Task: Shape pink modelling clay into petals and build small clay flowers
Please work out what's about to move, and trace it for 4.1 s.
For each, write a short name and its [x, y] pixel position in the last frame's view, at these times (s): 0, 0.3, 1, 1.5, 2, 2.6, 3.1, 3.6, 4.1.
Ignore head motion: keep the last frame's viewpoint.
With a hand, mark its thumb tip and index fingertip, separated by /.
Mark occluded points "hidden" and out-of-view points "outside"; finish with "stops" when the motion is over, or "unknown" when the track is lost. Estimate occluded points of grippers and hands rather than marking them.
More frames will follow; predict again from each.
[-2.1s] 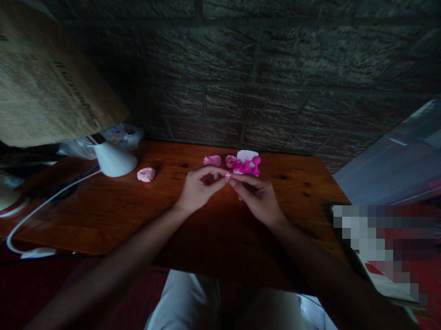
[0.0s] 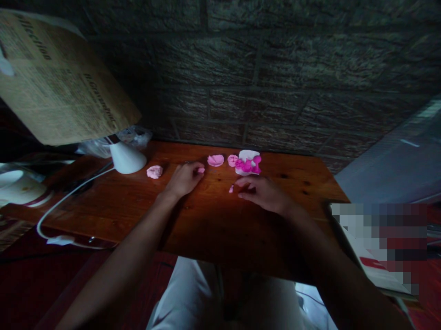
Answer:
small pink clay lump: [201, 171] [224, 176] [228, 180] [230, 183] [231, 176] [230, 175] [233, 173] [229, 173] [228, 175]
left hand: [203, 173]/[206, 172] [225, 183]/[226, 172] [230, 188]/[230, 171] [235, 190]/[235, 182] [231, 179]/[228, 171] [232, 178]/[228, 172] [230, 175]/[228, 168] [235, 179]/[231, 171] [234, 182]/[233, 175]
right hand: [238, 195]/[233, 190] [232, 182]/[228, 179] [232, 182]/[228, 181] [233, 188]/[231, 186] [232, 175]/[232, 177] [235, 174]/[237, 174] [231, 179]/[232, 171] [233, 181]/[229, 174] [233, 180]/[227, 179]

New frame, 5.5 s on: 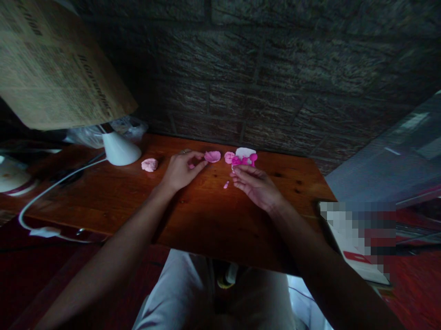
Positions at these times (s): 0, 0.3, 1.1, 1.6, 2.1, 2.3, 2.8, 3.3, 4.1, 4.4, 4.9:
tiny pink clay bit: [234, 169] [229, 170] [226, 175] [227, 175] [233, 168] [233, 170] [232, 171] [230, 173] [235, 164] stops
left hand: [207, 164]/[206, 160] [229, 177]/[231, 171] [226, 177]/[227, 174] [226, 176]/[226, 167] [188, 149]/[186, 147] [188, 161]/[186, 159] [195, 168]/[191, 165] [196, 168]/[194, 167] [223, 187]/[232, 191] [224, 187]/[229, 186] [227, 189]/[229, 189]
right hand: [235, 171]/[233, 168] [231, 175]/[228, 169] [227, 177]/[227, 174] [227, 177]/[227, 173] [234, 172]/[234, 168] [233, 170]/[230, 169] [229, 175]/[227, 168] [230, 173]/[228, 179] [238, 168]/[235, 164] [239, 168]/[235, 167] [236, 170]/[235, 172]

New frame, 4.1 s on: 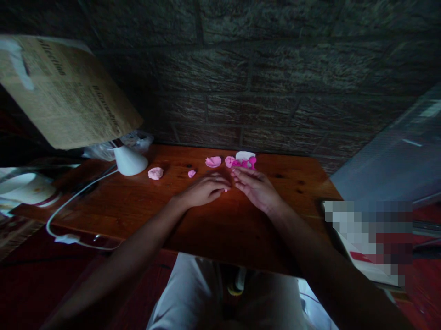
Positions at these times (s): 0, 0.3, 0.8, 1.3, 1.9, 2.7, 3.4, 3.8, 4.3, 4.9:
small elongated pink clay piece: [226, 189] [225, 187] [227, 189] [228, 191] [227, 184] [226, 184] [226, 183] [225, 180] stops
left hand: [225, 191]/[234, 194] [226, 191]/[230, 190] [228, 193]/[230, 193] [228, 194]/[231, 193] [228, 187]/[229, 185] [227, 187]/[229, 185] [227, 186]/[229, 185] [226, 184]/[227, 182] stops
right hand: [235, 172]/[233, 168] [236, 172]/[234, 171] [232, 174]/[234, 176] [230, 177]/[229, 175] [233, 175]/[233, 175] [232, 174]/[231, 179] [233, 175]/[232, 170] [231, 176]/[230, 176] stops

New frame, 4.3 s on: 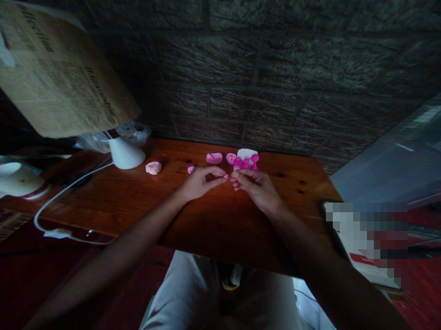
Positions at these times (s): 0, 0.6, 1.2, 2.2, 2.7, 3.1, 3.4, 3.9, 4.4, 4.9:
small elongated pink clay piece: [226, 177] [225, 176] [224, 176] [225, 189] stops
tiny pink clay bit: [236, 169] hidden hidden [229, 176] [227, 175] [228, 174] [224, 171] [222, 172] stops
right hand: [233, 173]/[229, 179] [233, 173]/[231, 177] [234, 173]/[231, 170] [227, 178]/[227, 182] [228, 176]/[224, 180] [228, 177]/[226, 179] [232, 170]/[229, 178] [231, 171]/[227, 181] [228, 175]/[226, 183] [227, 175]/[226, 184]

